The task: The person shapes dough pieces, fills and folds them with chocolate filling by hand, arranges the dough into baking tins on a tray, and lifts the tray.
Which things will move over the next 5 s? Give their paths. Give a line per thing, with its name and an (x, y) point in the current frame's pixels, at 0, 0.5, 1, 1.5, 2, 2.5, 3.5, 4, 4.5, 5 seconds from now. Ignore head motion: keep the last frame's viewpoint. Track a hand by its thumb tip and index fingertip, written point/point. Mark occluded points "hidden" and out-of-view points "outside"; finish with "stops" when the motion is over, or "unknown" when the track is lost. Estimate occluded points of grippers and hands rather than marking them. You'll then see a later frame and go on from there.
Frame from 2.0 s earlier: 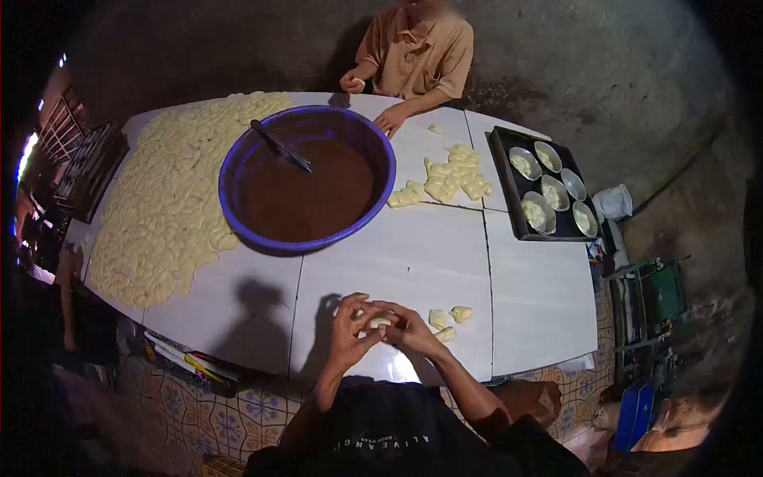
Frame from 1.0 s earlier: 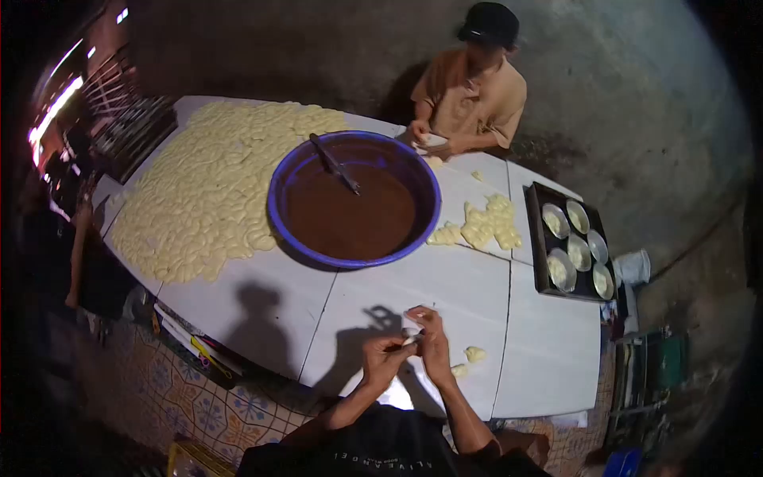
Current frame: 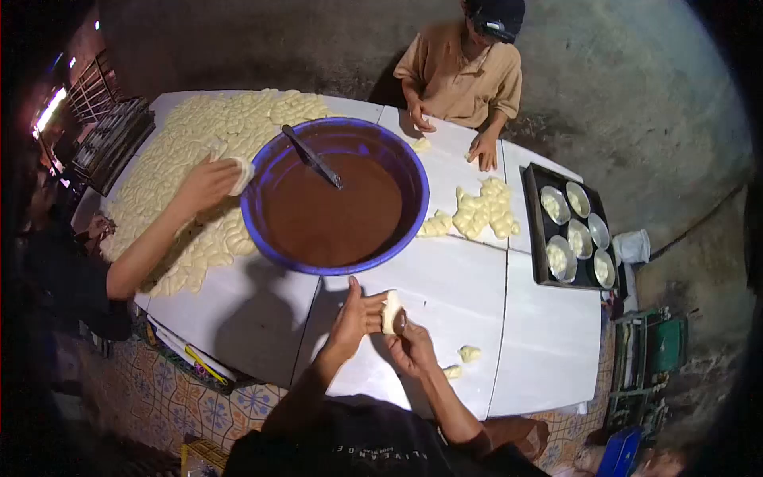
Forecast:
small dough piece: (391, 311) (410, 364) (391, 372) (404, 335) stops
small dough piece: (452, 372) (452, 372) (452, 372) (453, 367) (393, 350) (398, 297) (404, 340) (401, 356) (404, 321) hidden
small dough piece: (470, 353) (470, 353) (470, 353) (470, 353) (470, 353) (470, 353) (470, 353) (470, 353) (470, 353) (442, 346)
left hand: (352, 277)/(387, 293) (408, 355)/(407, 345) (383, 364)/(366, 324) (368, 346)/(368, 336) (394, 356)/(396, 347) (344, 267)/(385, 268) (402, 346)/(399, 331) (404, 352)/(402, 334) (402, 316)/(396, 294) (407, 344)/(411, 332)
right hand: (401, 323)/(393, 317) (412, 355)/(411, 343) (396, 364)/(387, 341) (446, 372)/(448, 359) (399, 348)/(396, 336) (411, 354)/(403, 298) (410, 339)/(408, 331) (401, 356)/(395, 340) (419, 323)/(407, 307) (434, 354)/(439, 341)

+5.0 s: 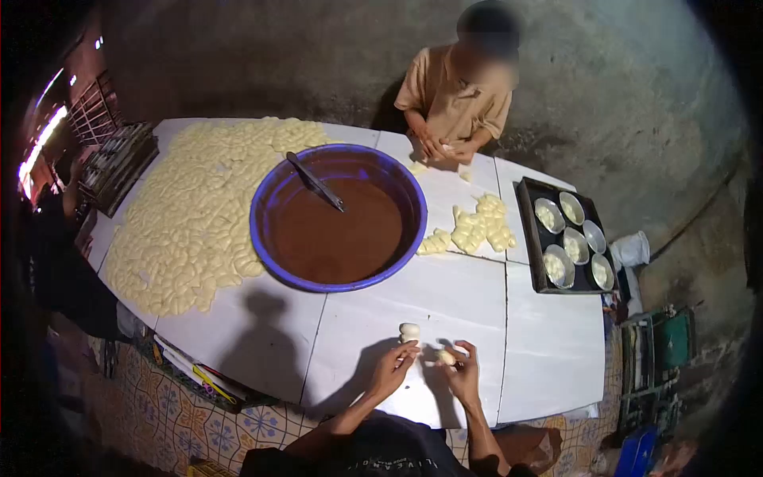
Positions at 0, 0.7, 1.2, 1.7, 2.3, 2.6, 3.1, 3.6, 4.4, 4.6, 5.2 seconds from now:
small dough piece: (447, 357) (416, 313) (404, 321) (393, 328) (402, 345) (413, 359) (410, 366) (422, 345) stops
left hand: (413, 354)/(416, 343) (367, 301)/(403, 293) (389, 247)/(367, 269) (369, 314)/(384, 313) (401, 357)/(402, 337) (409, 359)/(409, 353) (405, 367)/(399, 340) (344, 368)/(343, 363) (240, 329)/(232, 324) (212, 308)/(193, 303) (228, 357)/(227, 356)
right hand: (440, 363)/(444, 351) (422, 353)/(406, 314) (408, 328)/(408, 311) (428, 332)/(424, 324) (411, 362)/(408, 348) (411, 362)/(409, 351) (414, 366)/(413, 349) (435, 352)/(436, 335) (396, 375)/(392, 364) (341, 380)/(333, 370) (231, 279)/(224, 271)

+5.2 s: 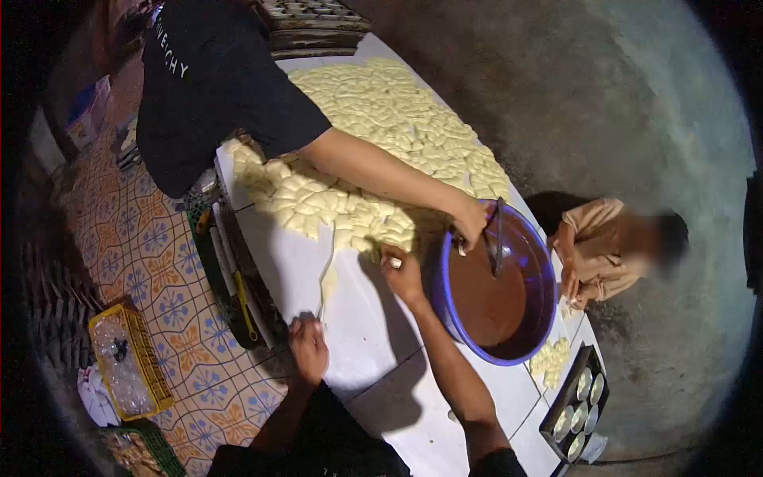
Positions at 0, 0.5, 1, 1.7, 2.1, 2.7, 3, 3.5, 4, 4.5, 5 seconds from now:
small dough piece: hidden hidden (458, 401) (479, 443) (470, 429) (480, 442) (512, 434) (500, 422) (489, 411) (475, 437) (496, 417)
small dough piece: hidden (402, 269) (465, 397) (498, 448) stops
strip of dough: (328, 286) (329, 310) (319, 314) stops
left hand: (319, 324)/(316, 320) (348, 338)/(316, 316) (453, 391)/(462, 377) (471, 439)/(480, 435) (471, 415)/(475, 415) (472, 438)/(474, 433) (496, 412)/(510, 425) (529, 348)/(498, 346) (485, 416)/(490, 405) (479, 432)/(471, 431) (447, 415)/(455, 403)
right hand: (385, 260)/(383, 245) (395, 269)/(406, 265) (483, 396)/(484, 387) (510, 458)/(517, 448) (490, 456)/(502, 447) (497, 439)/(498, 426) (502, 441)/(509, 406) (492, 414)/(497, 399) (477, 424)/(490, 413) (473, 440)/(479, 431) (487, 422)/(495, 410)

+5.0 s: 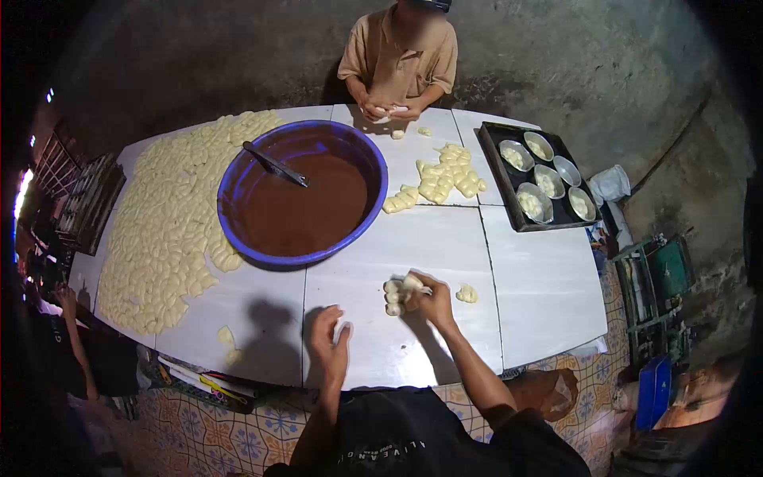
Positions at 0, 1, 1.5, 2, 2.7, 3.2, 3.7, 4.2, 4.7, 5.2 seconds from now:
small dough piece: (466, 293) (392, 302) (390, 281) (381, 290) (370, 303) (362, 326) (378, 297) hidden hidden hidden
cluster of filled dough rolls: hidden hidden hidden hidden hidden hidden (394, 293) (391, 285) (525, 268) (561, 269)
left hand: (347, 328)/(340, 314) (389, 312)/(385, 298) (310, 266)/(376, 262) (333, 216)/(331, 227) (361, 307)/(362, 300) (363, 326)/(351, 298) (369, 290)/(366, 278) (371, 276)/(377, 268) (471, 287)/(471, 279) (486, 281)/(482, 269)
right hand: (411, 293)/(410, 276) (392, 308)/(393, 295) (381, 302)/(373, 268) (373, 283)/(371, 266) (371, 297)/(366, 289) (362, 320)/(354, 304) (396, 301)/(405, 278) (387, 285)/(392, 279) (545, 253)/(535, 244) (573, 156)/(571, 165)

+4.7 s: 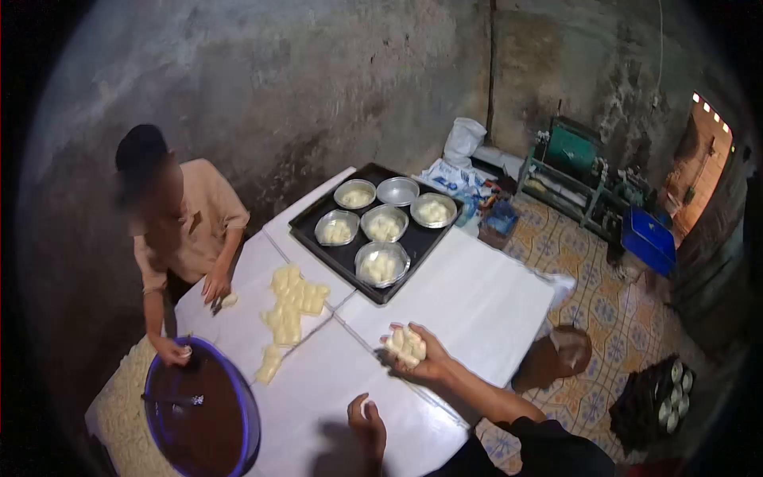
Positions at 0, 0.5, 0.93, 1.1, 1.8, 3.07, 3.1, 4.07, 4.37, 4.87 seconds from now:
cluster of filled dough rolls: (407, 346) (451, 300) (479, 269) stops
left hand: (369, 404)/(365, 396) (389, 374)/(376, 368) (379, 377)/(368, 372) (384, 381)/(371, 375) (403, 378)/(389, 367) (416, 386)/(398, 376) (417, 388)/(399, 378) (398, 453)/(360, 441) (397, 448)/(359, 439) (398, 431)/(359, 429)
right hand: (410, 323)/(393, 325) (391, 174)/(397, 182) (445, 235)/(446, 236) (426, 250)/(442, 240) (518, 355)/(527, 340) (479, 364)/(485, 355) (478, 363)/(483, 354) (490, 342)/(487, 344) (483, 341)/(480, 346) (463, 356)/(469, 352)

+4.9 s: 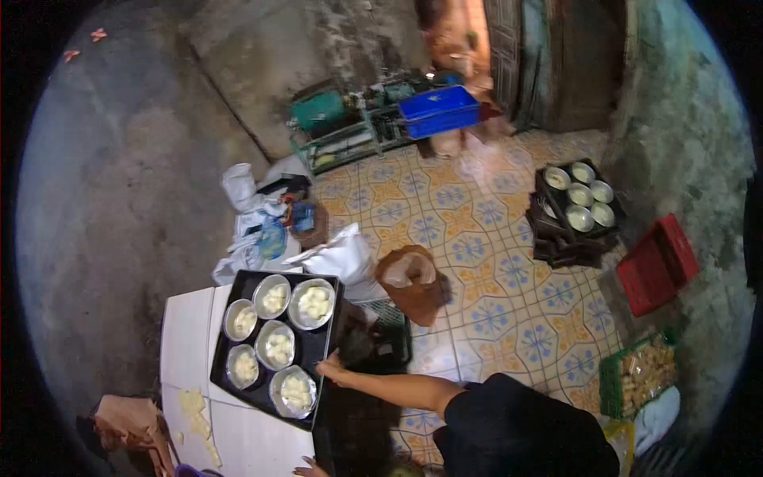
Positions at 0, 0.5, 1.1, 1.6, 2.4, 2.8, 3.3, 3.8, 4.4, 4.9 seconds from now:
black baking tray with round tins: (275, 345) (275, 345) (275, 345) (603, 171) (581, 181) hidden hidden hidden hidden hidden
cluster of filled dough rolls: (274, 298) (274, 298) (274, 298) (593, 167) hidden hidden hidden hidden hidden hidden

